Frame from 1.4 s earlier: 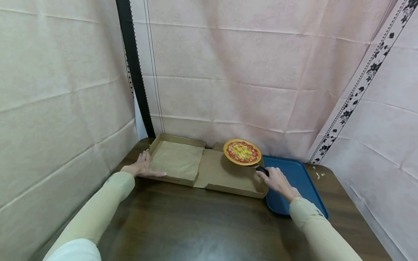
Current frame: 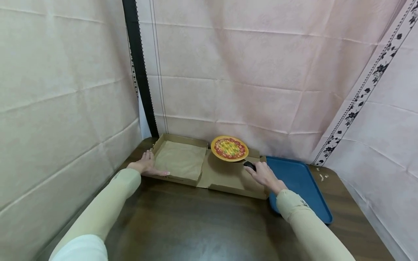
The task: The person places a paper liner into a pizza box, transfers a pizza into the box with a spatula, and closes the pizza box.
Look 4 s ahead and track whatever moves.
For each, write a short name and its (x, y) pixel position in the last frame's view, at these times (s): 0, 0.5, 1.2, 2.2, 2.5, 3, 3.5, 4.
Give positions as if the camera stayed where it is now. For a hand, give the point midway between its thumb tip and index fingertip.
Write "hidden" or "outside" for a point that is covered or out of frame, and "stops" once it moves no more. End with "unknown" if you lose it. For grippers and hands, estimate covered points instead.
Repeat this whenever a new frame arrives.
pizza: (229, 148) (221, 147) (209, 145) (191, 147) (186, 149) (180, 153) (179, 157) (178, 157)
metal spatula with black handle: (246, 164) (237, 161) (225, 158) (208, 159) (203, 161) (197, 162) stops
right hand: (247, 172) (239, 169) (227, 166) (210, 166) (204, 167) (198, 168) stops

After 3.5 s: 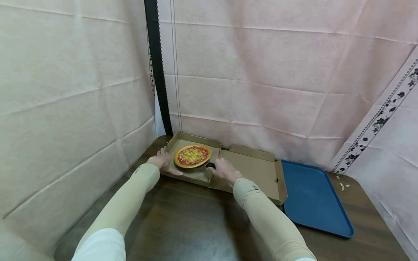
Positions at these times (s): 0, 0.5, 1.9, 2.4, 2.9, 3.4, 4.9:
metal spatula with black handle: (209, 165) (207, 164) (214, 158) (215, 161) (221, 162) (221, 163) (246, 162)
right hand: (210, 171) (208, 170) (217, 158) (220, 159) (226, 159) (228, 161) (251, 169)

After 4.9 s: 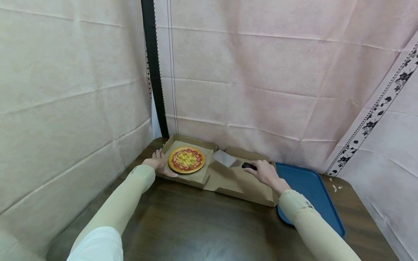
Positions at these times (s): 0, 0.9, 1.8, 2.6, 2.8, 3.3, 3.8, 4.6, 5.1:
metal spatula with black handle: (241, 164) (274, 168) (298, 180) (312, 191) (313, 192) (316, 195) (317, 196) stops
right hand: (245, 171) (277, 171) (301, 184) (315, 195) (318, 197) (321, 199) (322, 199) (322, 203) (323, 205)

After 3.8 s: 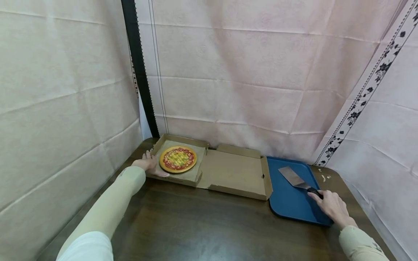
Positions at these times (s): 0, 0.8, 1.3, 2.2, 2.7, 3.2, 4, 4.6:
right hand: (312, 191) (312, 194) (313, 196) (314, 198) (314, 194) (306, 184) (278, 177) (267, 181)

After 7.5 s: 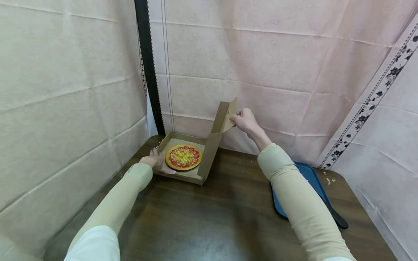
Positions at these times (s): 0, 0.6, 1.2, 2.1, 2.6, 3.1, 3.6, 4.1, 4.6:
pizza: (184, 157) (192, 160) (208, 164) (222, 172) (222, 172) (222, 172) (225, 171) stops
cardboard pizza box: (201, 152) (209, 155) (223, 158) (239, 162) (240, 163) (240, 162) (241, 160) (241, 156) (239, 156)
left hand: (163, 160) (176, 165) (191, 170) (210, 179) (196, 163) (196, 164) (198, 169) (203, 180) (214, 186)
right hand: (230, 120) (242, 122) (254, 125) (267, 129) (274, 129) (277, 127) (274, 121) (270, 118) (266, 115)

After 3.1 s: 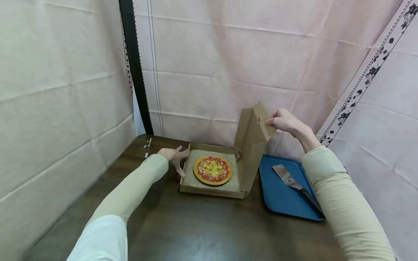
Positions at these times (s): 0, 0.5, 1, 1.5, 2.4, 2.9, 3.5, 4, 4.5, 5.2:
pizza: (212, 170) (215, 169) (217, 170) (218, 171) (217, 171) (218, 172) (223, 176) stops
left hand: (186, 164) (188, 168) (194, 179) (204, 185) (193, 161) (193, 165) (198, 180) (204, 186) (204, 179) (203, 115)
right hand: (266, 125) (263, 119) (259, 116) (255, 113) (251, 111) (249, 110) (249, 110) (245, 110) (244, 111) (250, 108)

